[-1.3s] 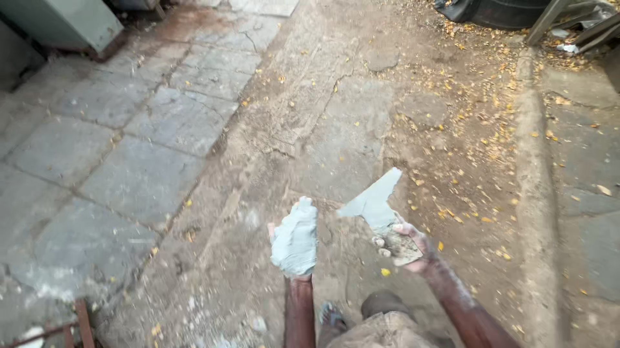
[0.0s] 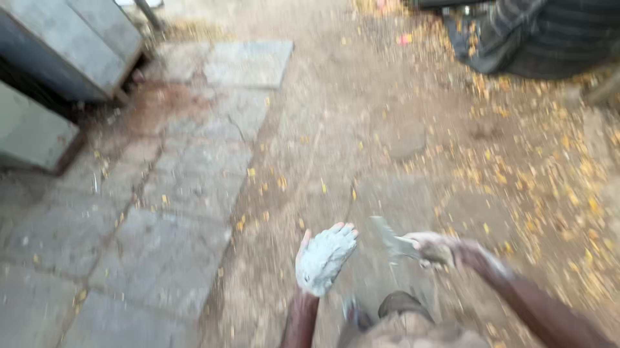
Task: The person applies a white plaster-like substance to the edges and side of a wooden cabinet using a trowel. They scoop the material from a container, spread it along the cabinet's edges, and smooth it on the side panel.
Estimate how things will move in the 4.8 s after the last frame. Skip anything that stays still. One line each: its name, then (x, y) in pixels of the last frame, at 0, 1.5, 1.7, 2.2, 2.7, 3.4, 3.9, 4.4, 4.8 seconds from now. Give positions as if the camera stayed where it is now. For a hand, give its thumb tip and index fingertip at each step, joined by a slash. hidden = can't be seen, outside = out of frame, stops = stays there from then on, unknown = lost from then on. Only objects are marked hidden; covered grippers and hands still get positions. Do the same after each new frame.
wide putty trowel: (405, 247) (352, 92) (343, 81) (325, 59) outside outside outside outside outside
lump of pale grey putty: (324, 258) (249, 29) (243, 19) outside outside outside hidden hidden hidden
left hand: (307, 233)/(340, 225) (239, 23)/(252, 16) (234, 13)/(250, 16) outside outside outside outside outside outside
right hand: (415, 247)/(398, 240) (347, 90)/(348, 97) (339, 79)/(341, 86) (319, 57)/(319, 65) outside outside outside outside outside

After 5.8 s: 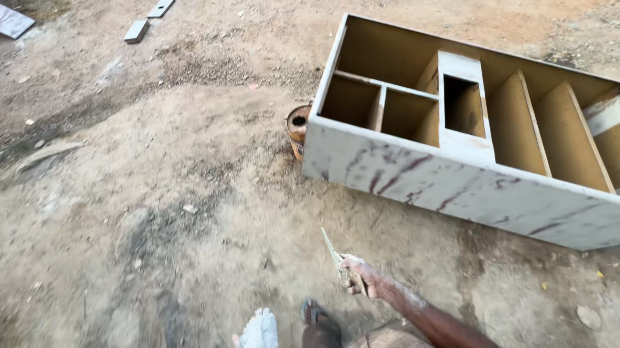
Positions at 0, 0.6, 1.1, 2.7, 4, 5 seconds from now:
wide putty trowel: (338, 260) (273, 166) (260, 102) (273, 8) outside outside
lump of pale grey putty: (260, 331) (197, 185) (185, 117) outside outside outside
left hand: (240, 305)/(252, 290) (183, 169)/(196, 161) (177, 104)/(190, 100) outside outside outside
right hand: (341, 265)/(336, 259) (273, 159)/(272, 161) (260, 103)/(258, 107) (277, 3)/(275, 6) outside outside

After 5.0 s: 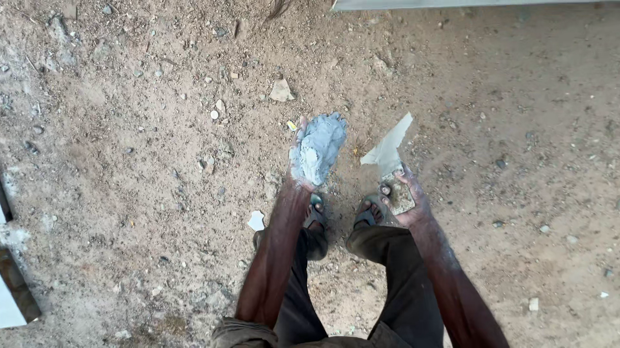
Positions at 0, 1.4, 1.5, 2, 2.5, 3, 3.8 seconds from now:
wide putty trowel: (390, 164) (355, 119) (367, 121) outside outside outside outside
lump of pale grey putty: (320, 148) (353, 53) (343, 49) (328, 99) (320, 112) (320, 122) (318, 109)
left hand: (301, 120)/(329, 113) (367, 52)/(361, 54) (357, 35)/(352, 42) (348, 95)/(352, 81) (310, 86)/(331, 82) (335, 114)/(338, 100) (334, 105)/(342, 101)
right hand: (399, 174)/(396, 167) (369, 143)/(362, 117) (375, 135)/(368, 113) outside outside outside outside

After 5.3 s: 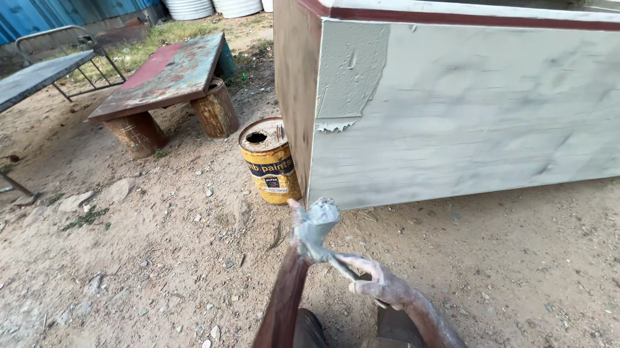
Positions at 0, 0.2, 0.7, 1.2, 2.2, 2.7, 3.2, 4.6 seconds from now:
wide putty trowel: (339, 265) (353, 242) (371, 58) (359, 118) (342, 235) (338, 245) (364, 277) (358, 239)
lump of pale grey putty: (316, 227) (288, 230) (295, 278) (296, 310) outside (287, 333) (310, 279) (333, 243)
left hand: (294, 203)/(329, 208) (258, 205)/(298, 195) (270, 259)/(314, 260) (275, 290)/(302, 280) outside/(285, 334) (261, 319)/(291, 299) (289, 262)/(314, 251) (312, 217)/(346, 210)
right hand: (355, 289)/(342, 254) (373, 261)/(352, 232) (357, 100)/(384, 53) (344, 155)/(365, 119) (328, 248)/(353, 230) (319, 257)/(344, 241) (368, 289)/(365, 269) (362, 274)/(363, 233)

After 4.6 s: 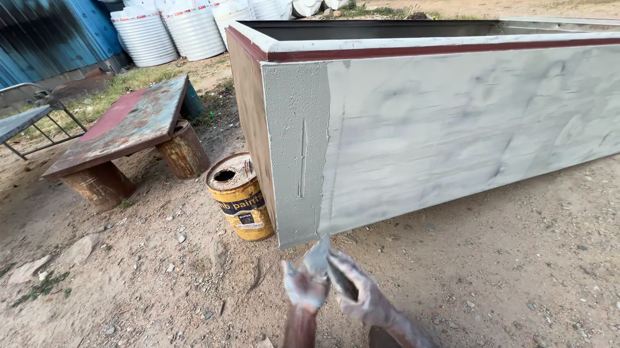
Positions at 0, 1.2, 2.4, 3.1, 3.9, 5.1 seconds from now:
wide putty trowel: (331, 268) (364, 310) (363, 102) (355, 105) (353, 87) (346, 255)
lump of pale grey putty: (308, 276) (299, 306) (305, 347) outside outside (315, 249)
left hand: (283, 251)/(317, 239) (276, 280)/(306, 272) (289, 314)/(313, 312) outside (293, 331)/(318, 331) (297, 229)/(316, 220)
right hand: (339, 306)/(336, 261) (372, 313)/(362, 299) (358, 123)/(373, 86) (343, 132)/(369, 99) (342, 119)/(369, 81) (360, 259)/(348, 245)

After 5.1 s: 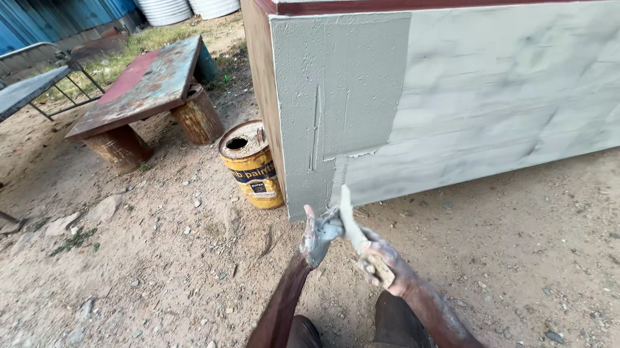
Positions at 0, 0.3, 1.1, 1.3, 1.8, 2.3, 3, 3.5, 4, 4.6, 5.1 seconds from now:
wide putty trowel: (358, 240) (342, 270) (370, 165) (363, 193) (344, 231) (318, 271) (355, 247) (351, 271) (334, 183) (327, 60) (319, 145)
lump of pale grey putty: (326, 232) (324, 257) hidden hidden hidden hidden hidden hidden hidden hidden hidden
left hand: (309, 211)/(329, 201) (307, 230)/(328, 222) (311, 318)/(329, 313) (301, 332)/(320, 329) (277, 340)/(296, 332) (292, 260)/(320, 258) (267, 268)/(298, 248) (292, 247)/(326, 236) (278, 270)/(301, 247) (282, 309)/(299, 293) (277, 343)/(295, 326)
right hand: (373, 246)/(361, 229) (373, 262)/(350, 281) (360, 194)/(380, 166) (350, 218)/(372, 195) (318, 248)/(350, 233) (326, 301)/(324, 261) (367, 261)/(349, 261) (362, 280)/(356, 264) (363, 191)/(339, 201) (320, 86)/(336, 39) (304, 181)/(321, 150)

